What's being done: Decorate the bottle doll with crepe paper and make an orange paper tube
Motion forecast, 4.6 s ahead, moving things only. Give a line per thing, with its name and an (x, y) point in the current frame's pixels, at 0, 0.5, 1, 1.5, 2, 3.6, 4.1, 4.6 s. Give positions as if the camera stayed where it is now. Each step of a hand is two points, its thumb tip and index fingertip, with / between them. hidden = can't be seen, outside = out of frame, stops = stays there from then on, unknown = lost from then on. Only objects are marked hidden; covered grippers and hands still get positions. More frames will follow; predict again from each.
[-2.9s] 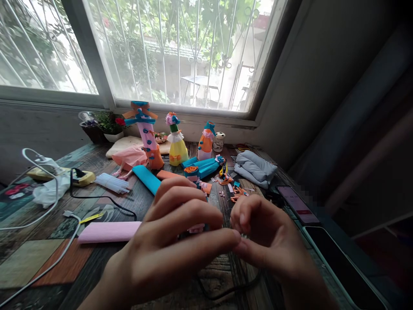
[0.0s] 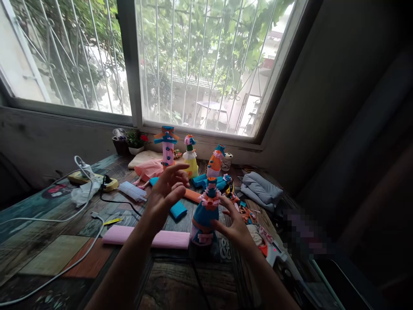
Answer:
bottle doll in blue and pink crepe paper with an orange belt: (205, 221) (213, 218) (218, 239) (223, 259) (219, 268) (210, 249) stops
left hand: (182, 187)/(187, 168) (212, 205)/(214, 193) (219, 203)/(225, 198) (239, 230)/(243, 221) (240, 239)/(244, 225) (211, 214)/(209, 212) (185, 245)/(193, 242) (186, 258)/(195, 257)
right hand: (212, 221)/(217, 198) (219, 216)/(217, 202) (224, 216)/(219, 215) (259, 196)/(250, 196) (252, 205)/(250, 201) (263, 195)/(259, 194) (238, 202)/(240, 209) (225, 206)/(226, 203)

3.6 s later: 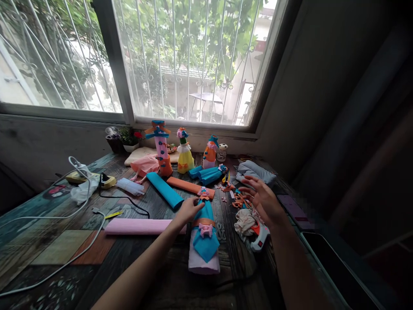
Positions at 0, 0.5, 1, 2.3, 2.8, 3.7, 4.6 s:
small pink crepe paper piece: hidden hidden hidden (223, 216) (221, 217) (218, 218) (174, 187)
left hand: (206, 202)/(204, 200) (181, 231)/(189, 227) (181, 241)/(190, 240) (220, 221)/(225, 215) (217, 221)/(225, 215) (215, 221)/(220, 218) (171, 193)/(175, 185)
right hand: (249, 180)/(247, 180) (230, 189)/(232, 196) (220, 194)/(222, 192) (221, 223)/(225, 212) (218, 223)/(224, 212) (230, 214)/(232, 207) (256, 234)/(261, 251)

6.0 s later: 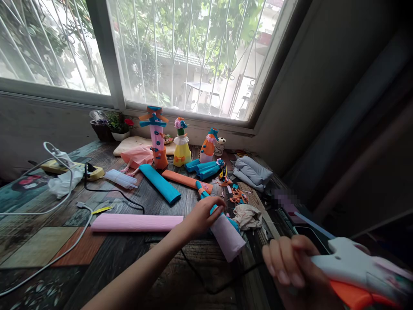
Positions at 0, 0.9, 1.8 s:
bottle doll in blue and pink crepe paper with an orange belt: (221, 224) (201, 234) (209, 223)
white and orange hot glue gun: (361, 274) (299, 208) (271, 186)
left hand: (223, 207)/(226, 210) (192, 211)/(193, 213) (206, 175)/(204, 171)
right hand: (301, 245)/(293, 243) (282, 223)/(276, 231) (257, 202)/(248, 200)

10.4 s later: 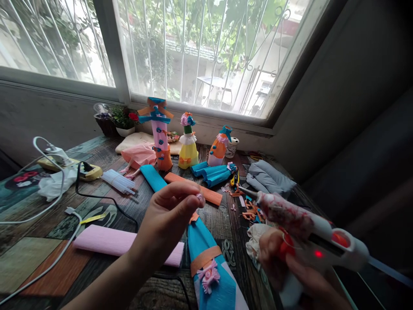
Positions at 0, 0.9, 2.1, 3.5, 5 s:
bottle doll in blue and pink crepe paper with an orange belt: (210, 270) (210, 270) (237, 255) (238, 265) (238, 270)
white and orange hot glue gun: (314, 240) (277, 243) stops
small pink crepe paper piece: (201, 200) (180, 196) (200, 187) (225, 214) (228, 218)
left hand: (196, 199)/(195, 197) (181, 197)/(178, 194) (200, 187)/(195, 184) (219, 222)/(226, 221) (222, 228)/(231, 220)
right hand: (288, 254)/(275, 259) (277, 260)/(279, 272) (233, 207)/(226, 202) (220, 275)/(219, 244) (229, 281)/(219, 251)

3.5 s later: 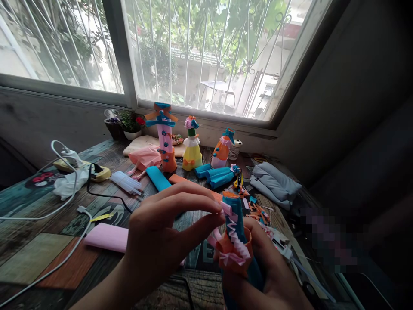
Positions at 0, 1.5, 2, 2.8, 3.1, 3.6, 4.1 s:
bottle doll in blue and pink crepe paper with an orange belt: (240, 263) (240, 267) (238, 268) (237, 271) stops
small pink crepe paper piece: (226, 209) (229, 213) (224, 212) (222, 215) stops
left hand: (221, 218)/(227, 215) (224, 223)/(232, 214) (220, 207)/(223, 183) (224, 214)/(225, 196) (226, 212)/(224, 201) stops
right hand: (222, 269)/(222, 240) (230, 273)/(222, 247) (235, 296)/(219, 251) (230, 302)/(222, 257) (230, 306)/(223, 260) (232, 302)/(224, 260) (226, 302)/(221, 253)

